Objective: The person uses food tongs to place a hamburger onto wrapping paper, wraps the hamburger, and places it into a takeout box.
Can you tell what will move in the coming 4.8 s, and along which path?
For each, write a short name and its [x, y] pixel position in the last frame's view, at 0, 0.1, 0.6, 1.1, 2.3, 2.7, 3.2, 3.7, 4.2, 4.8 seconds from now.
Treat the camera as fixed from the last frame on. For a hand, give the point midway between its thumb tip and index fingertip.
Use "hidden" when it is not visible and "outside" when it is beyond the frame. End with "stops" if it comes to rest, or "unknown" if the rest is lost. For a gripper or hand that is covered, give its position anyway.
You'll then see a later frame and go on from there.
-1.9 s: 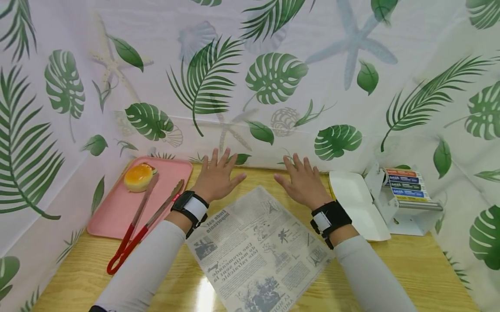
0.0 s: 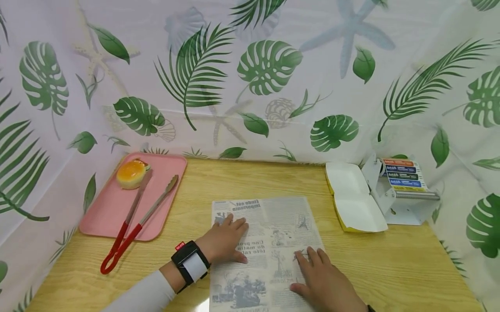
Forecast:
pink tray: [135, 195] [135, 195] [135, 195] [135, 195] [151, 198] [162, 200] [168, 202] stops
red-handled metal tongs: [139, 217] [139, 217] [139, 217] [139, 217] [139, 217] [139, 217] [139, 217] [161, 227] [161, 225] [166, 220]
left hand: [256, 235] [258, 235] [261, 239] [228, 210] [193, 214] [202, 217] [206, 220] [192, 210] [182, 223] [213, 210]
right hand: [297, 262] [298, 266] [300, 272] [299, 273] [298, 273] [298, 272] [298, 272] [298, 273] [299, 274] [283, 261]

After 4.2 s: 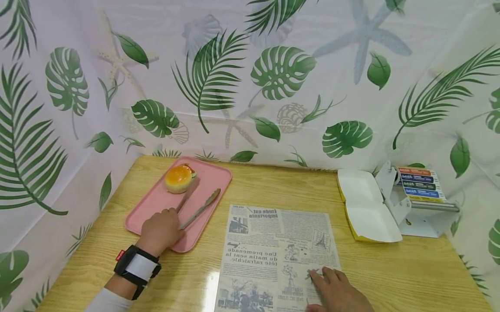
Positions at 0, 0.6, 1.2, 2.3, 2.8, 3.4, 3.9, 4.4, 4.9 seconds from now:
red-handled metal tongs: [177, 223] [192, 216] [262, 233] [272, 211] [209, 197] [160, 188] [150, 183] [156, 181] [162, 179]
left hand: [192, 223] [223, 212] [279, 217] [210, 239] [207, 241] stops
right hand: [308, 281] [291, 267] [275, 235] [299, 217] [258, 201] [231, 194] [227, 192] stops

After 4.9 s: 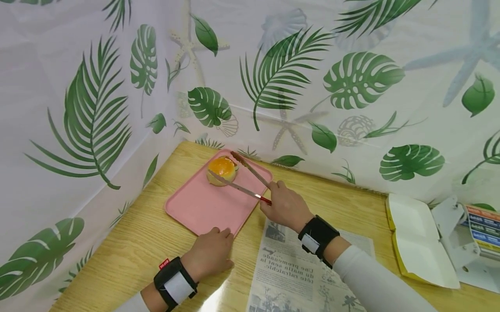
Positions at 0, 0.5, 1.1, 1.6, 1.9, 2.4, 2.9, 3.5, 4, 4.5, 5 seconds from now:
red-handled metal tongs: [261, 189] [260, 192] [260, 194] [269, 197] [291, 207] [353, 263] outside outside outside outside [369, 295]
hamburger: [223, 171] [223, 171] [222, 171] [227, 171] [242, 175] [294, 210] [322, 250] [325, 266] [324, 271] stops
right hand: [272, 194] [270, 192] [270, 196] [278, 198] [299, 208] [359, 262] outside outside outside outside [381, 301]

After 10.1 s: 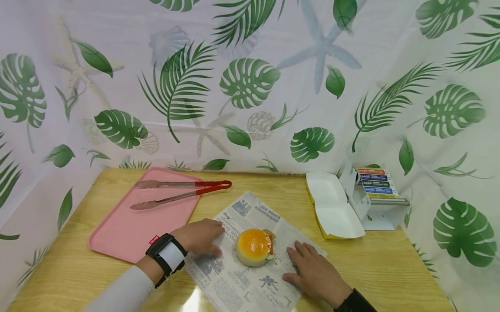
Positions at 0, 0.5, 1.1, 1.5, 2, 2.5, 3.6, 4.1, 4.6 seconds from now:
left hand: [235, 235] [252, 196] [257, 194] [262, 193] [258, 229] [257, 254] [266, 245] stops

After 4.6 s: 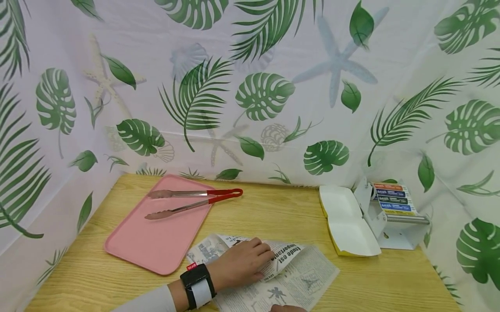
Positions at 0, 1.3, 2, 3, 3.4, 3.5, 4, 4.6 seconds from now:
newsprint-pattern wrapping paper: [266, 277] [262, 259] [267, 258] [271, 260] [272, 261] [272, 261] [269, 263] [266, 264]
left hand: [276, 258] [267, 232] [274, 246] [277, 249] [277, 249] [276, 250] [268, 254] [266, 255]
right hand: outside [273, 230] [273, 230] [288, 233] [290, 243] [290, 246] [285, 252] [283, 254]

